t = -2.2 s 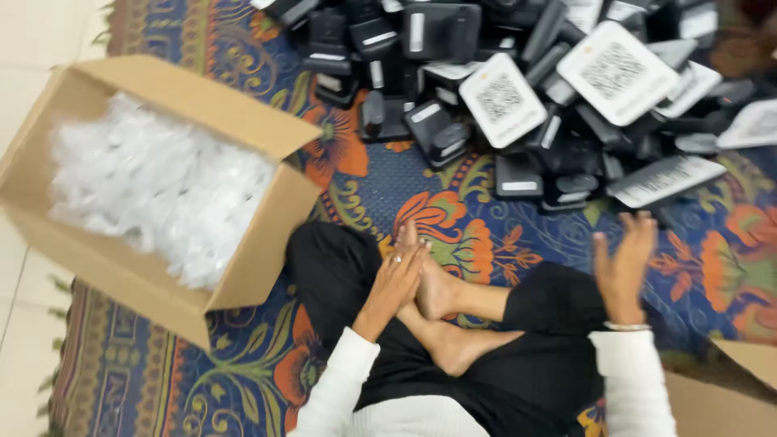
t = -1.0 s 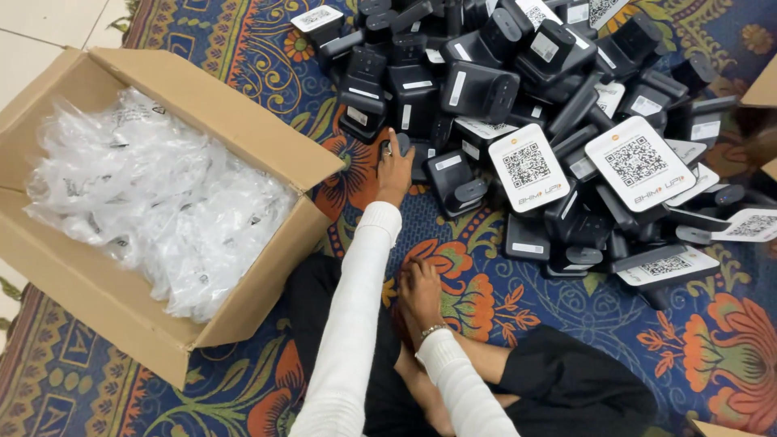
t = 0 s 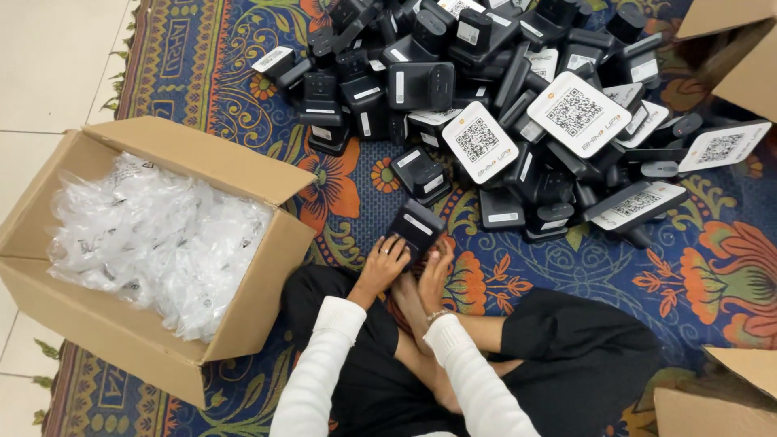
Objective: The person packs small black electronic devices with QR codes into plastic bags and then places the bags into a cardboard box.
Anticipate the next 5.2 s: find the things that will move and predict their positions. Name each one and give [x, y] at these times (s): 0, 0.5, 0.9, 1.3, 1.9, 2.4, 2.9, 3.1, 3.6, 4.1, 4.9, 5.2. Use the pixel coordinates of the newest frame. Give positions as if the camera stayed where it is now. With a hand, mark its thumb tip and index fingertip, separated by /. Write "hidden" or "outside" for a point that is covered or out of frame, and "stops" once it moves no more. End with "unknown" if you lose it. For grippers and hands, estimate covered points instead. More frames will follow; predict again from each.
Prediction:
black QR code device: [413, 232] [451, 272] [456, 252] [447, 246] [436, 243] stops
clear plastic bag: hidden hidden hidden hidden hidden [167, 242] [409, 259] [435, 280] [408, 280] [420, 295] [436, 309] [433, 313]
left hand: [401, 257]/[405, 247] [425, 281]/[440, 263] [449, 264]/[436, 234] [430, 253]/[423, 232] [198, 236]/[169, 219] [175, 235]/[159, 228] [402, 286]/[398, 272] [423, 300]/[420, 288] [371, 288]/[377, 285] [417, 313]/[411, 304] [385, 276]/[382, 271] [373, 278]/[369, 275]
right hand: [433, 251]/[442, 239] [469, 265]/[463, 255] [470, 265]/[476, 259] [469, 267]/[467, 264] [369, 285]/[375, 261] [368, 279]/[369, 269] [416, 291]/[417, 281] [461, 296]/[447, 288] [450, 301]/[444, 300] [441, 300]/[467, 280] [492, 311]/[491, 305] [521, 324]/[524, 320]

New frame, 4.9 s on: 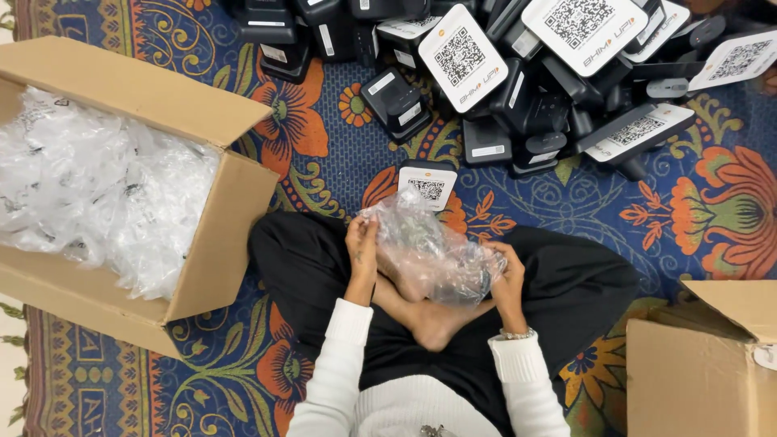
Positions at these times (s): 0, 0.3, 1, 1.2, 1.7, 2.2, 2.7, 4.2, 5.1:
clear plastic bag: [430, 252] [427, 257] [404, 258] [406, 259] [392, 258] [374, 234] [398, 241] [443, 276] [376, 263]
left hand: [375, 220]/[371, 214] [362, 224]/[357, 220] [375, 245]/[373, 233] [379, 242]/[381, 226] [367, 245]/[363, 233] [365, 245]/[357, 233] [375, 241]/[382, 238] [421, 209]/[410, 189] [335, 173]/[343, 168]
right hand: [488, 253]/[487, 246] [517, 264]/[520, 260] [425, 211]/[414, 205] [423, 216]/[412, 212] [431, 226]/[426, 215] [472, 213]/[472, 210] [501, 215]/[503, 210] [508, 210]/[508, 205] [432, 239]/[426, 218]

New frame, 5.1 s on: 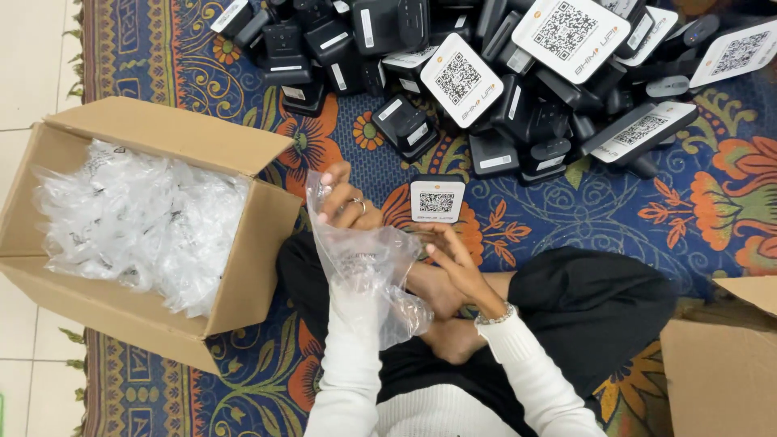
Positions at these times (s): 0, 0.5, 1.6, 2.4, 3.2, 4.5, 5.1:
black QR code device: [436, 200] [436, 200] [436, 200] [436, 200] [436, 200] [424, 192] [496, 229]
clear plastic bag: [370, 269] [372, 266] [445, 236] [434, 231] [412, 218] [313, 235] [365, 206]
left hand: [320, 188]/[326, 183] [318, 175]/[322, 169] [377, 217]/[373, 213] [361, 210]/[361, 194] [364, 213]/[351, 195] [386, 237]/[383, 214] [415, 233]/[416, 195]
right hand: [429, 246]/[422, 226] [435, 265]/[451, 228] [516, 213]/[512, 216] [507, 268]/[505, 263] [475, 262]/[478, 259] [425, 199]/[421, 161] [521, 223]/[530, 221]

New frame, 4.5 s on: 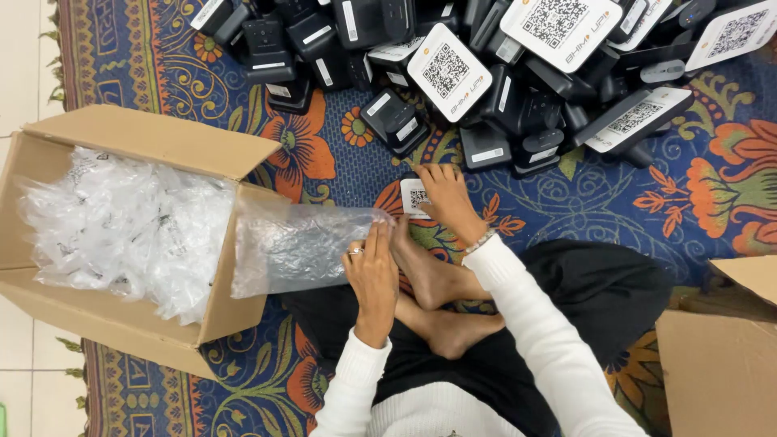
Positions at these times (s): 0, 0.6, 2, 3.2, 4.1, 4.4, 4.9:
black QR code device: [421, 197] [497, 230] [476, 241] [453, 253] [454, 243] [464, 235] [449, 233]
clear plastic bag: [310, 249] [361, 217] [373, 225] [381, 213] [382, 188] [387, 178] [401, 210]
left hand: [384, 247]/[379, 224] [413, 242]/[413, 204] [431, 266]/[442, 216] [418, 262]/[424, 229] [435, 257]/[446, 230] [429, 249]/[430, 232] [451, 273]/[455, 254]
right hand: [422, 206]/[417, 168] [520, 226]/[530, 222] [498, 232]/[487, 221] [477, 260]/[491, 246] [479, 250]/[489, 235] [488, 244]/[489, 227] [470, 253]/[477, 237]

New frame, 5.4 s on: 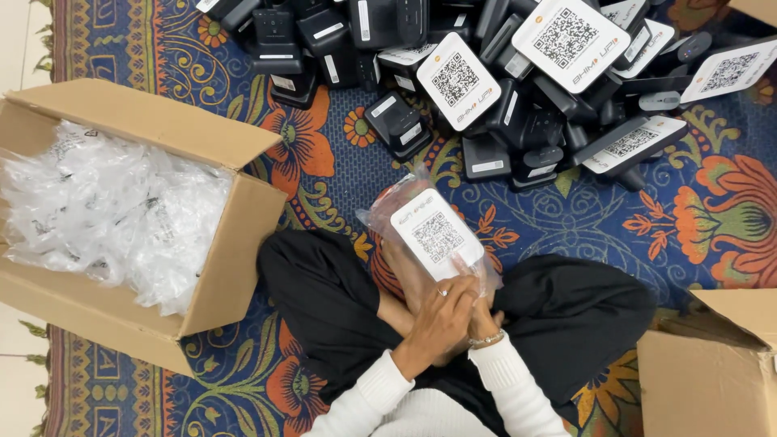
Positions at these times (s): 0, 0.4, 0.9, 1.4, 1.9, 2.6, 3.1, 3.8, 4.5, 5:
black QR code device: [437, 235] [431, 236] [442, 234] [441, 222] [445, 221] [441, 220] [445, 223] [448, 236] [444, 233] [473, 260]
clear plastic bag: [431, 233] [427, 238] [445, 246] [443, 233] [451, 237] [448, 235] [447, 235] [449, 243] [443, 234] [470, 259]
left hand: [470, 306]/[474, 288] [477, 320]/[479, 303] [461, 299]/[471, 285] [450, 260]/[453, 249] [417, 253]/[409, 225] [411, 274]/[419, 260] [408, 261]/[408, 253] [419, 249]/[437, 213] [422, 263]/[421, 228] [460, 293]/[464, 282]
right hand: [466, 267]/[448, 253] [457, 261]/[443, 248] [450, 251]/[461, 236] [447, 257]/[445, 245] [471, 295]/[492, 238] [494, 259]/[500, 251] [495, 248]/[490, 245] [489, 256]/[469, 239] [473, 258]/[479, 232] [491, 278]/[508, 274]

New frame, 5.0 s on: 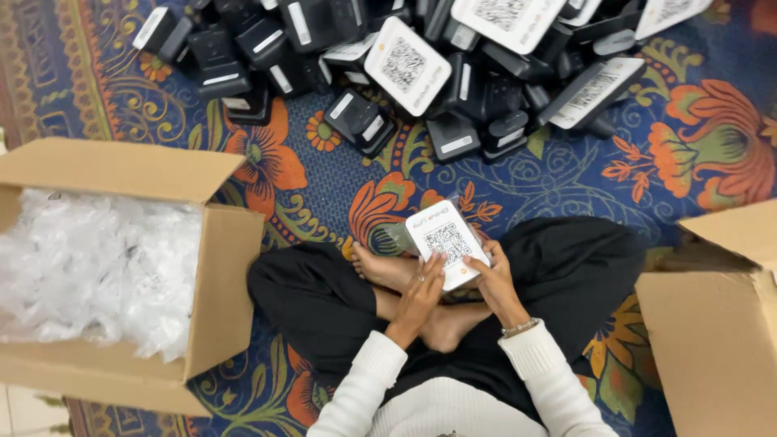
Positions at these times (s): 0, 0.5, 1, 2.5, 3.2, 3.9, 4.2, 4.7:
black QR code device: [446, 244] [698, 291] outside outside hidden hidden hidden hidden
clear plastic bag: [443, 244] [688, 284] outside outside hidden hidden hidden hidden
black QR code device: [218, 64] [218, 64] [218, 64] [218, 64] [218, 64] [198, 71] [245, 91] [399, 176]
left hand: [439, 280]/[441, 268] [641, 330]/[672, 322] [584, 344]/[600, 326] [539, 326]/[549, 298] [266, 132]/[231, 107] [205, 75]/[190, 56] [228, 72]/[228, 54] [401, 156]/[403, 144]
right hand: [467, 258]/[483, 250] [736, 328]/[740, 308] outside [769, 196]/outside [375, 238]/[391, 193] [376, 240]/[391, 194] [376, 237]/[390, 189] [387, 252]/[387, 238]

